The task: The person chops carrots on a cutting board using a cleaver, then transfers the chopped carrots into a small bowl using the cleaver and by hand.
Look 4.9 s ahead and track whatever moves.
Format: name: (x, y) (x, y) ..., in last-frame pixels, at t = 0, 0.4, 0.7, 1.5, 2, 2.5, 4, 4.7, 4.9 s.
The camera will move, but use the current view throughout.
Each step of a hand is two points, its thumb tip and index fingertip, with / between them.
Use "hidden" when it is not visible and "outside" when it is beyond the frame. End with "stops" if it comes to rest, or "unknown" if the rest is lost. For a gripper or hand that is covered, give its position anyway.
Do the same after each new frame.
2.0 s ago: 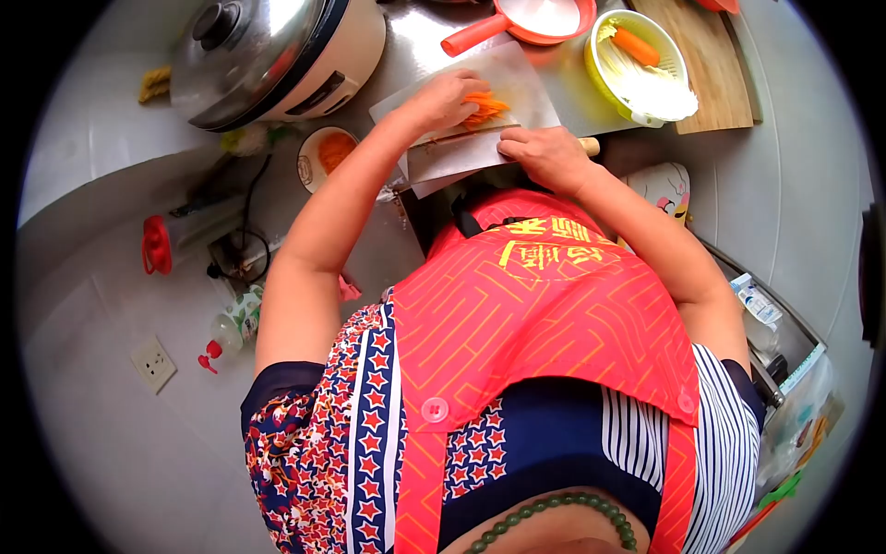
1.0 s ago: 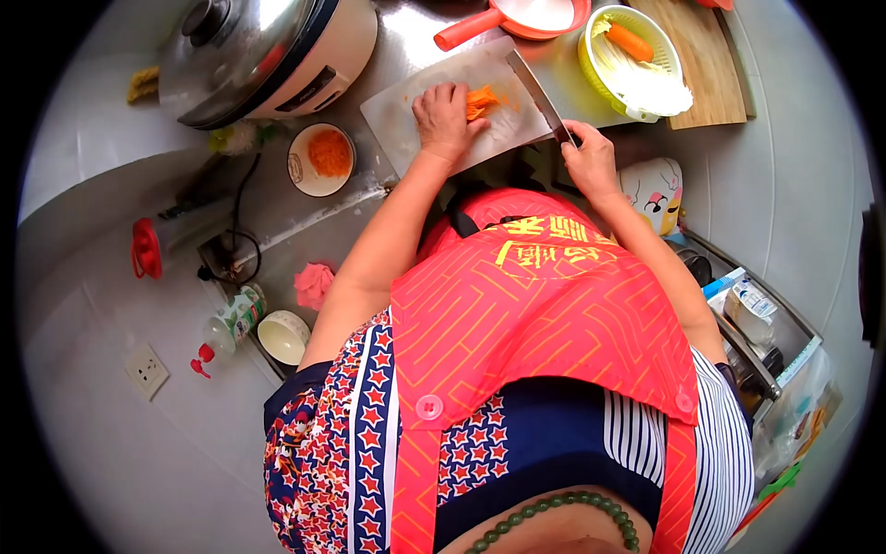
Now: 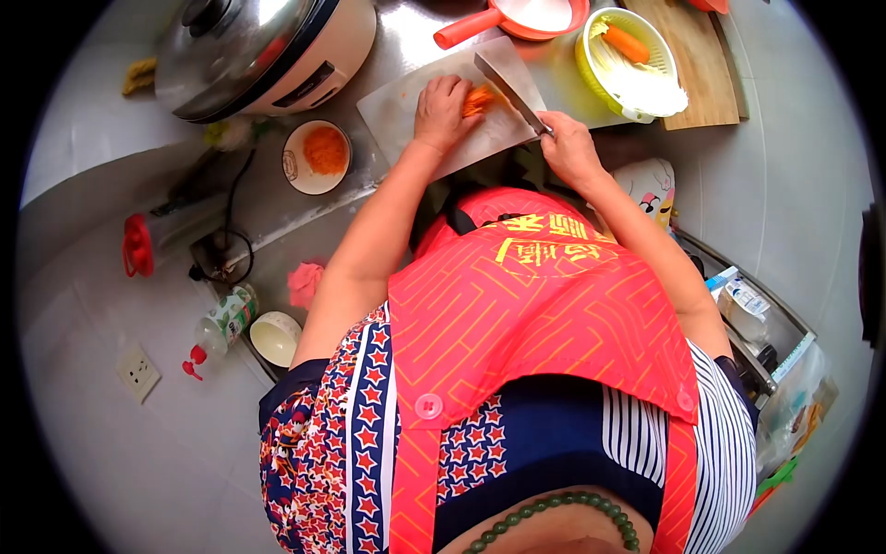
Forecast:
steel cleaver: (509, 94) (510, 93) (516, 89) (505, 91) (505, 88) (500, 89) (493, 89) stops
left hand: (478, 115)/(470, 85) (482, 111)/(475, 86) (482, 103)/(478, 95) (484, 107)/(487, 98) (484, 101)/(484, 94) stops
right hand: (549, 131)/(539, 113) (541, 134)/(528, 116) (537, 133)/(529, 120) (541, 119)/(527, 109) (536, 127)/(527, 113) (529, 128)/(522, 120) (521, 129)/(518, 125) stops

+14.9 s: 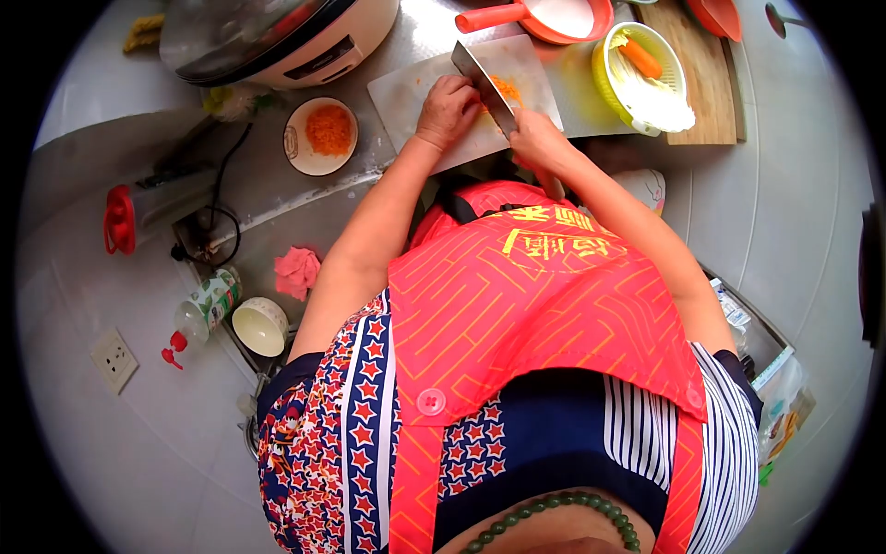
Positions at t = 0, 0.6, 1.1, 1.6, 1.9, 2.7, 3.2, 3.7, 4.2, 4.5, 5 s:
steel cleaver: (487, 90) (485, 86) (486, 84) (487, 86) (488, 85) (482, 89) (486, 91) (477, 85) (473, 89) (469, 84) (479, 84)
left hand: (475, 105)/(475, 95) (421, 76)/(423, 71) (426, 134)/(427, 113) (458, 129)/(453, 105) (468, 115)/(464, 90) (467, 107)/(465, 92) (467, 107)/(466, 94) (470, 107)/(465, 93) (467, 108)/(462, 95) (469, 118)/(463, 93) (460, 113)/(459, 94)

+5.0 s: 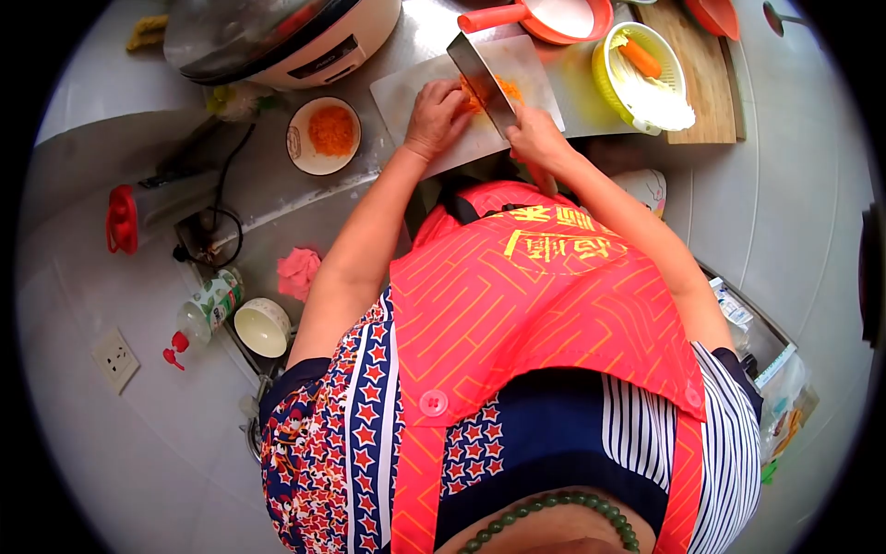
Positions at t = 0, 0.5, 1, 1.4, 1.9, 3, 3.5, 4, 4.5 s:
steel cleaver: (485, 84) (484, 93) (479, 84) (471, 89) (473, 87) (474, 92) (461, 88) (470, 87) (465, 94)
right hand: (513, 127)/(506, 118) (512, 134)/(509, 133) (513, 126)/(504, 118) (505, 133)/(500, 132) (505, 128)/(497, 122) (507, 132)/(500, 128) (492, 132)/(490, 127) (502, 128)/(495, 121) (500, 139)/(497, 138)

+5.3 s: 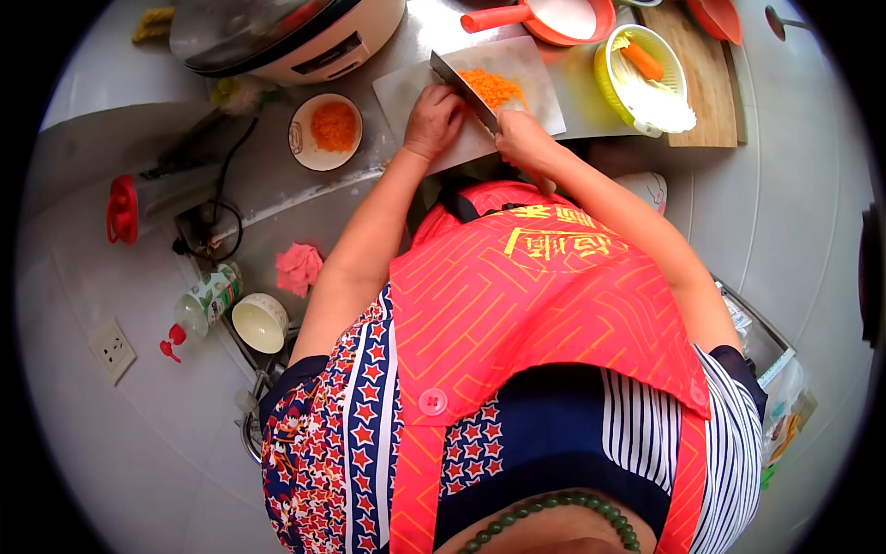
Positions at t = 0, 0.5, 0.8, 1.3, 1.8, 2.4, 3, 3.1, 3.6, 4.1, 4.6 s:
bunch of carrot strips: (473, 97) (472, 96) (466, 100) stops
left hand: (461, 111)/(460, 103) (459, 112)/(457, 102) (457, 110)/(456, 102) (456, 108)/(455, 102) (458, 112)/(456, 102) (456, 112)/(453, 103) (450, 104)/(446, 91) (447, 97)/(443, 87) (451, 108)/(450, 100) stops
right hand: (501, 136)/(501, 134) (497, 134)/(495, 127) (505, 132)/(498, 124) (506, 134)/(501, 131) (498, 130)/(493, 126) (494, 134)/(491, 132) (499, 129)/(494, 118) (501, 129)/(495, 118) (504, 133)/(499, 127) (487, 128)/(486, 124) (502, 138)/(499, 138)

